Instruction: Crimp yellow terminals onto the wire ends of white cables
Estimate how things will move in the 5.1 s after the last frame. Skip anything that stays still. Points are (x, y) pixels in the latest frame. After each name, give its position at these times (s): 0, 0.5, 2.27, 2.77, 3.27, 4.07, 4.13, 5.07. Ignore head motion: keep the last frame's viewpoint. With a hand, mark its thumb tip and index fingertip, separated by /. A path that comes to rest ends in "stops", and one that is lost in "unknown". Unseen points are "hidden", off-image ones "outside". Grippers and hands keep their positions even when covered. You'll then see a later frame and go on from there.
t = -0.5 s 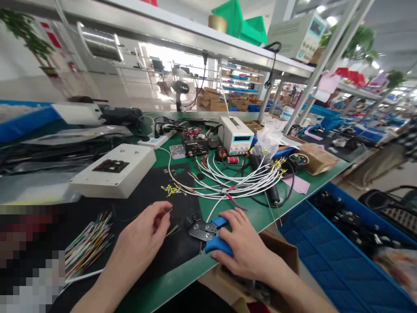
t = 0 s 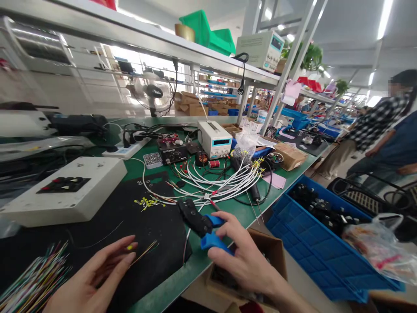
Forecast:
blue-handled crimping tool: (205, 230) (222, 246) hidden hidden hidden (205, 253) (202, 250) (201, 235)
small yellow terminal: hidden (139, 256) (196, 279) (195, 279) (190, 252) (185, 226) (184, 222) (185, 206)
right hand: (210, 256)/(215, 245) (237, 274)/(227, 274) unknown

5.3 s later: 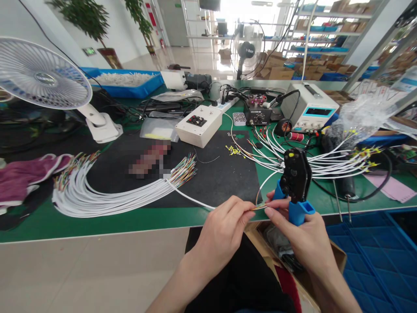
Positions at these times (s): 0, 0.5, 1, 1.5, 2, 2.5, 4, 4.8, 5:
blue-handled crimping tool: (295, 190) (297, 191) (292, 193) (282, 199) (280, 200) (271, 213) (259, 219) (260, 220) (259, 215)
white cable with colored wire ends: (192, 199) (194, 200) (193, 193) (191, 183) (185, 183) (181, 183) (176, 186) stops
small yellow terminal: (291, 155) (293, 158) (283, 164) (269, 172) (267, 174) (255, 183) hidden hidden hidden
left hand: (251, 215)/(257, 213) (260, 212)/(263, 213) (255, 197)/(257, 196) (261, 178)/(263, 178) (257, 180)/(260, 180) (249, 187)/(254, 188) (234, 202)/(243, 203) (235, 202)/(243, 206) (236, 199)/(244, 203)
right hand: (267, 209)/(268, 207) (270, 210)/(270, 209) (273, 206)/(274, 206) (268, 209)/(268, 203) (268, 211)/(268, 207) (262, 221)/(261, 199) (258, 229)/(255, 207) (258, 227)/(255, 207) (256, 223)/(254, 207)

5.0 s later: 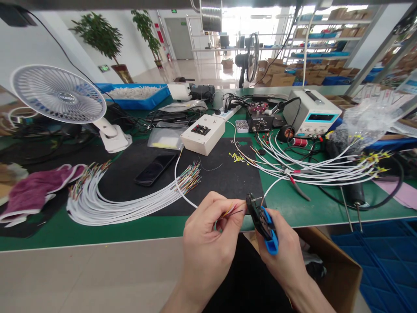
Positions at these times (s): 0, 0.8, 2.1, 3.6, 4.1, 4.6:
blue-handled crimping tool: (264, 224) (283, 225) (327, 259) hidden hidden (300, 275)
white cable with colored wire ends: (183, 196) (189, 196) (197, 199) stops
left hand: (240, 209)/(247, 213) (260, 209)/(268, 201) (250, 166)/(250, 168) (273, 229)/(276, 231) (275, 230)/(280, 230) (263, 217)/(265, 219)
right hand: (261, 232)/(258, 216) (272, 231)/(273, 203) (321, 268)/(289, 247) unknown

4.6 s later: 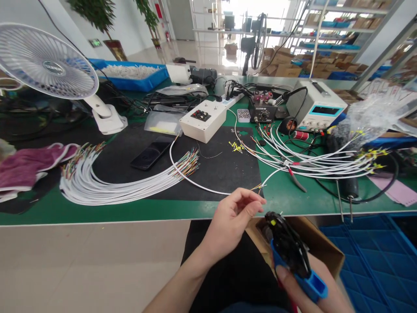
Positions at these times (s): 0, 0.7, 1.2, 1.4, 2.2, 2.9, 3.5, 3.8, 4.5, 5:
blue-handled crimping tool: (292, 256) (302, 190) (296, 184) (307, 183) (290, 191) (283, 195) (279, 198) (271, 203) (262, 209) (263, 211)
white cable with colored wire ends: (195, 184) (194, 184) (194, 187) (195, 189) (188, 182) (189, 182) (190, 182) (188, 182) stops
small yellow terminal: (260, 185) (259, 179) (264, 175) (268, 181) (255, 154) (255, 156) (254, 158) (250, 165) (243, 170) (246, 171)
small yellow terminal: (273, 222) (298, 159) (290, 155) (305, 147) (284, 163) (274, 167) (269, 170) (260, 175) hidden hidden
left hand: (261, 203)/(262, 205) (251, 183)/(254, 185) (262, 190)/(260, 189) (266, 194)/(264, 194) (258, 172)/(262, 166) (261, 171)/(264, 167) (260, 173)/(262, 170) (254, 176)/(258, 173) (246, 183)/(250, 180) (248, 184)/(254, 181)
right hand: (282, 279)/(273, 260) (284, 198)/(293, 193) (277, 197)/(282, 209) (275, 199)/(277, 199) (274, 206)/(271, 209) (270, 204)/(267, 207) (267, 206)/(265, 209) (261, 210)/(273, 194) (262, 221)/(262, 192) (261, 219)/(260, 197)

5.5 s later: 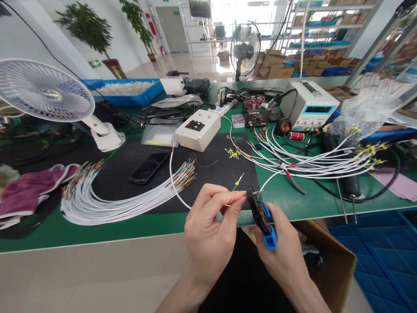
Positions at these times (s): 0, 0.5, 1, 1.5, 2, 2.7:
blue-handled crimping tool: (263, 221) (259, 222) (259, 221) (261, 219) (270, 213) (321, 218)
small yellow terminal: (237, 183) (230, 184) (230, 187) (231, 187) (239, 185) (254, 184)
left hand: (240, 200)/(247, 196) (234, 204)/(240, 198) (235, 205)/(240, 198) (236, 203)/(242, 198) (246, 202)/(251, 196) (257, 194)/(259, 192)
right hand: (260, 227)/(257, 207) (256, 229)/(256, 208) (257, 228)/(256, 209) (258, 227)/(255, 208) (259, 217)/(260, 215) (303, 226)/(290, 208)

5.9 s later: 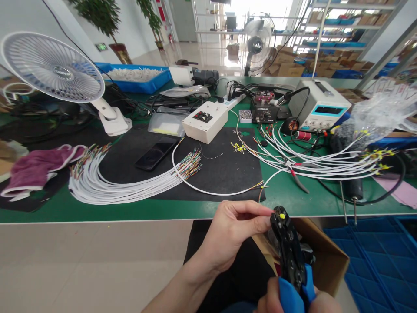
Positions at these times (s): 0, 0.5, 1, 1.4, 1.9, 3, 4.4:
blue-handled crimping tool: hidden (289, 258) (281, 233) (308, 210) (297, 184) (305, 185) (302, 182)
small yellow terminal: (260, 183) (260, 183) (260, 183) (260, 183) (261, 179) (267, 181) (258, 170)
small yellow terminal: (263, 186) (263, 186) (263, 186) (263, 186) (264, 182) (274, 186) (261, 171)
small yellow terminal: (282, 216) (269, 224) (286, 197) (297, 179) (290, 156) (305, 153) (302, 148)
left hand: (278, 223)/(277, 214) (266, 213)/(266, 200) (250, 207)/(249, 202) (247, 197)/(249, 195) (256, 184)/(260, 185) (272, 199)/(274, 199) (263, 190)/(266, 189)

